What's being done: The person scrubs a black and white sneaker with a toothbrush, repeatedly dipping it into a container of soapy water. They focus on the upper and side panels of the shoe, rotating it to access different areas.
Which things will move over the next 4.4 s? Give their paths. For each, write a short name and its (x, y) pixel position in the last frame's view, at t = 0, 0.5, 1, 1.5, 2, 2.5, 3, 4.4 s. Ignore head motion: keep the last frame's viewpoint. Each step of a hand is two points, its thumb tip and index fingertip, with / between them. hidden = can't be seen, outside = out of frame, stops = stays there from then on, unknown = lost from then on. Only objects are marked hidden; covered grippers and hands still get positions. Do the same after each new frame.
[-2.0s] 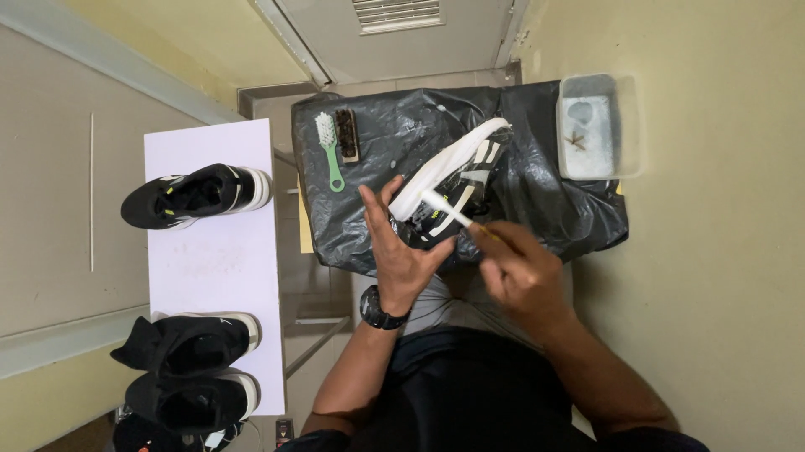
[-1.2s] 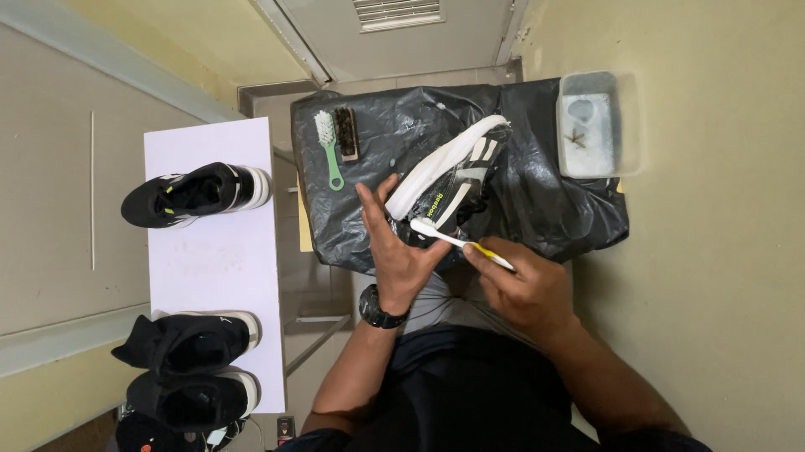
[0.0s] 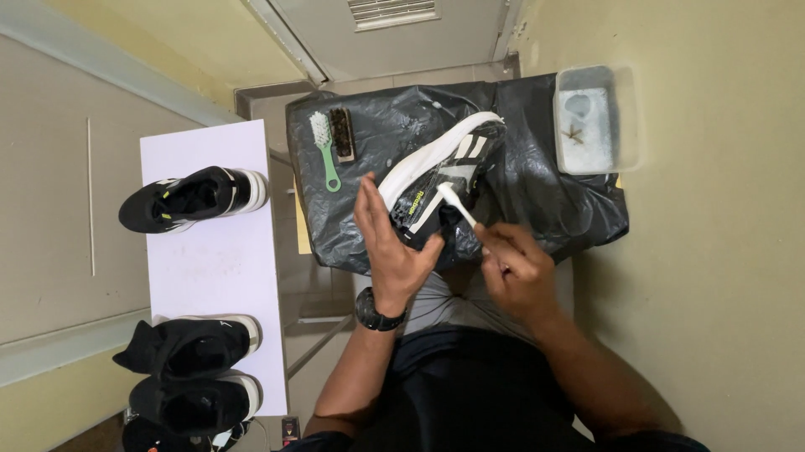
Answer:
black and white sneaker: (440, 180) (440, 175) (439, 174) (436, 174) (434, 172) (437, 170) (444, 171) (449, 165)
white and yellow toothbrush: (473, 223) (474, 216) (495, 192) (480, 215) (481, 194) (487, 181) (482, 195) (596, 118)
left hand: (433, 234)/(366, 179) (440, 228)/(362, 178) (439, 224)/(353, 177) (435, 219)/(345, 177) (433, 215)/(340, 176) (438, 215)/(342, 176) (458, 228)/(371, 175) (463, 217)/(394, 163)
right hand: (489, 247)/(477, 231) (491, 236)/(478, 225) (506, 217)/(497, 199) (487, 235)/(480, 221) (492, 217)/(484, 202) (497, 205)/(488, 188) (504, 219)/(488, 203) (605, 139)/(599, 119)

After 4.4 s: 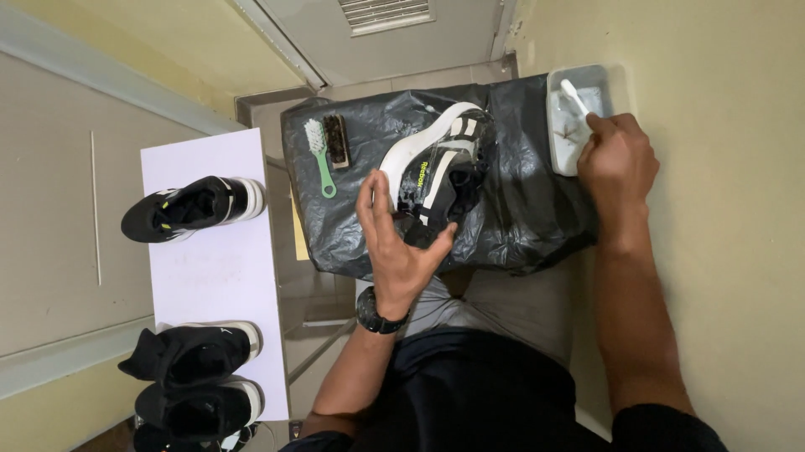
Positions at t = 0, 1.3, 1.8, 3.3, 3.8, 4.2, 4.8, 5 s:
white and yellow toothbrush: (589, 118) (473, 235) (478, 199) (483, 192) (455, 235) (457, 224) (497, 171) (505, 165)
left hand: (453, 222)/(380, 171) (444, 229)/(370, 175) (443, 230)/(367, 177) (426, 242)/(365, 186) (423, 244)/(362, 184) (420, 243)/(362, 182) (415, 246)/(357, 187) (414, 247)/(356, 186)
right hand: (598, 138)/(592, 119) (497, 254)/(483, 244) (499, 224)/(485, 200) (502, 214)/(489, 199) (478, 256)/(464, 244) (476, 244)/(462, 232) (507, 195)/(499, 181) (516, 186)/(505, 171)

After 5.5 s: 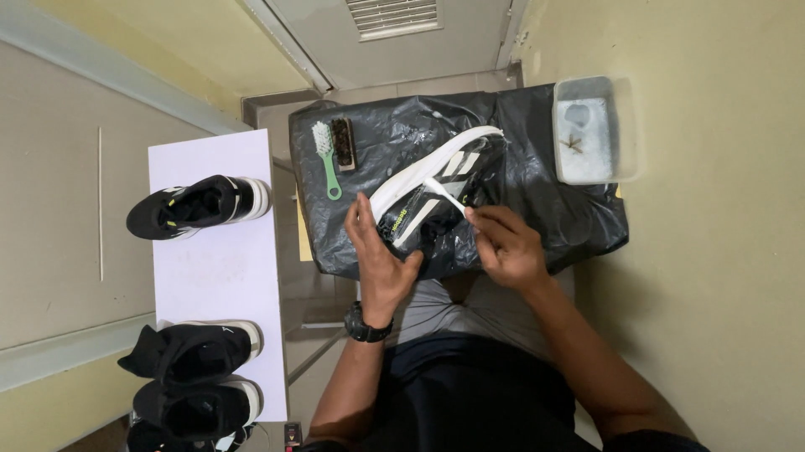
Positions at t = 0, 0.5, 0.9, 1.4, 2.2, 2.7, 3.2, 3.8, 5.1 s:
black and white sneaker: (436, 188) (432, 192) (429, 192) (428, 191) (425, 188) (421, 185) (418, 186) (398, 184) (433, 155)
white and yellow toothbrush: (463, 208) (487, 176) (501, 175) (450, 221) (472, 187) (465, 188) (439, 235) (431, 199) (444, 200)
left hand: (416, 252)/(360, 192) (410, 257)/(355, 203) (408, 259)/(356, 204) (408, 256)/(351, 203) (402, 249)/(342, 199) (401, 243)/(371, 198) (397, 240)/(366, 200) (374, 241)/(348, 194) (415, 222)/(370, 176)
right hand: (477, 228)/(466, 216) (497, 196)/(488, 184) (505, 195)/(500, 184) (463, 236)/(449, 228) (487, 207)/(473, 194) (478, 207)/(466, 199) (458, 248)/(443, 240) (451, 218)/(435, 207) (464, 220)/(447, 205)

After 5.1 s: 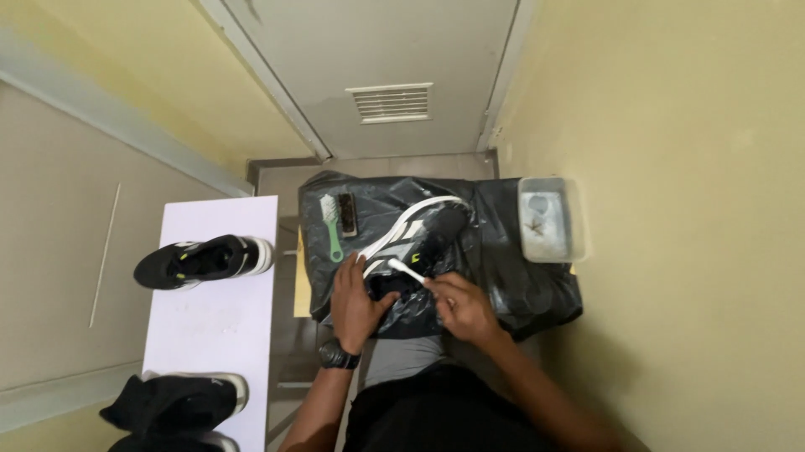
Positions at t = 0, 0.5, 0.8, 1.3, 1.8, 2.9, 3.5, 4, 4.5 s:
black and white sneaker: (415, 244) (408, 255) stops
white and yellow toothbrush: (423, 280) (414, 287) (414, 272) (444, 240) (413, 283) (441, 247) (433, 259) stops
right hand: (438, 297)/(425, 285) (426, 297)/(418, 295) (423, 287)/(419, 284) (453, 259)/(449, 253) (425, 295)/(417, 294) (451, 267)/(443, 262) (442, 275)/(435, 269) stops

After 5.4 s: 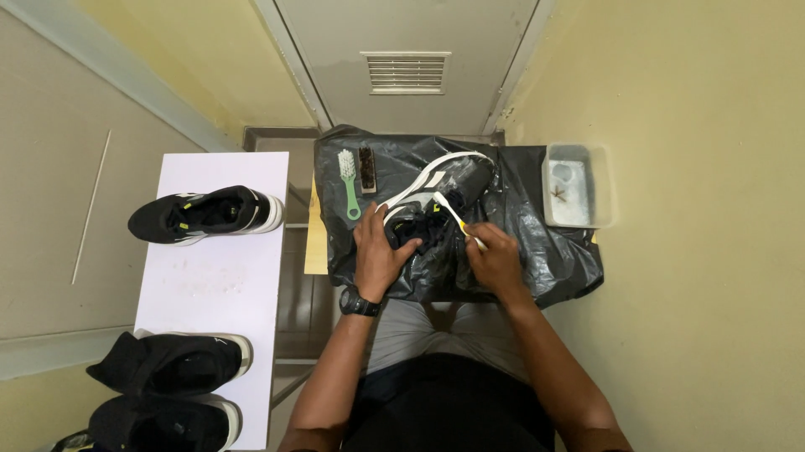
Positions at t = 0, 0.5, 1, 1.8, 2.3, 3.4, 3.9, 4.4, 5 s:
white and yellow toothbrush: (459, 221) (455, 228) (466, 212) (488, 191) (486, 189) (470, 203) (452, 227) (450, 216) (457, 205)
left hand: (420, 242)/(384, 203) (419, 242)/(383, 204) (420, 244)/(385, 205) (418, 242)/(384, 205) (418, 241)/(383, 203) (419, 241)/(383, 203) (421, 243)/(384, 202) (404, 249)/(366, 209) (346, 257)/(322, 272)
right hand: (469, 237)/(463, 232) (466, 243)/(459, 240) (477, 230)/(469, 223) (495, 214)/(490, 199) (493, 211)/(487, 202) (478, 221)/(472, 214) (461, 241)/(455, 238) (461, 230)/(454, 227) (467, 221)/(463, 210)

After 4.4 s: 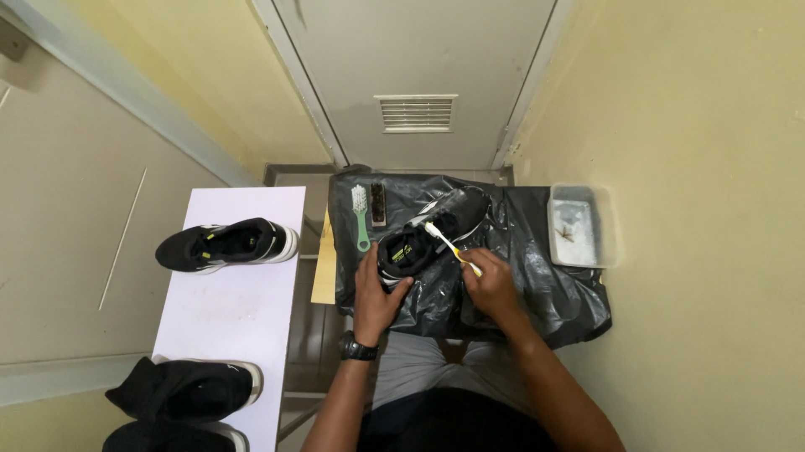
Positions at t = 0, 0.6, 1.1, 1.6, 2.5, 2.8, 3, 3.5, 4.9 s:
white and yellow toothbrush: (454, 250) (461, 239) (467, 242) (469, 246) (476, 240) (469, 240) (480, 229) (471, 231) (439, 253)
left hand: (409, 281)/(373, 243) (354, 288)/(331, 302) (348, 301)/(347, 309) (345, 317)/(342, 330) (429, 251)/(436, 235) (432, 243)/(433, 240) (435, 242)/(429, 238) (430, 243)/(432, 238) (427, 276)/(413, 258)
right hand: (465, 264)/(458, 260) (471, 254)/(467, 244) (475, 257)/(471, 246) (478, 261)/(475, 247) (486, 257)/(477, 248) (480, 255)/(474, 250) (487, 245)/(480, 237) (481, 249)/(473, 238) (453, 265)/(446, 261)

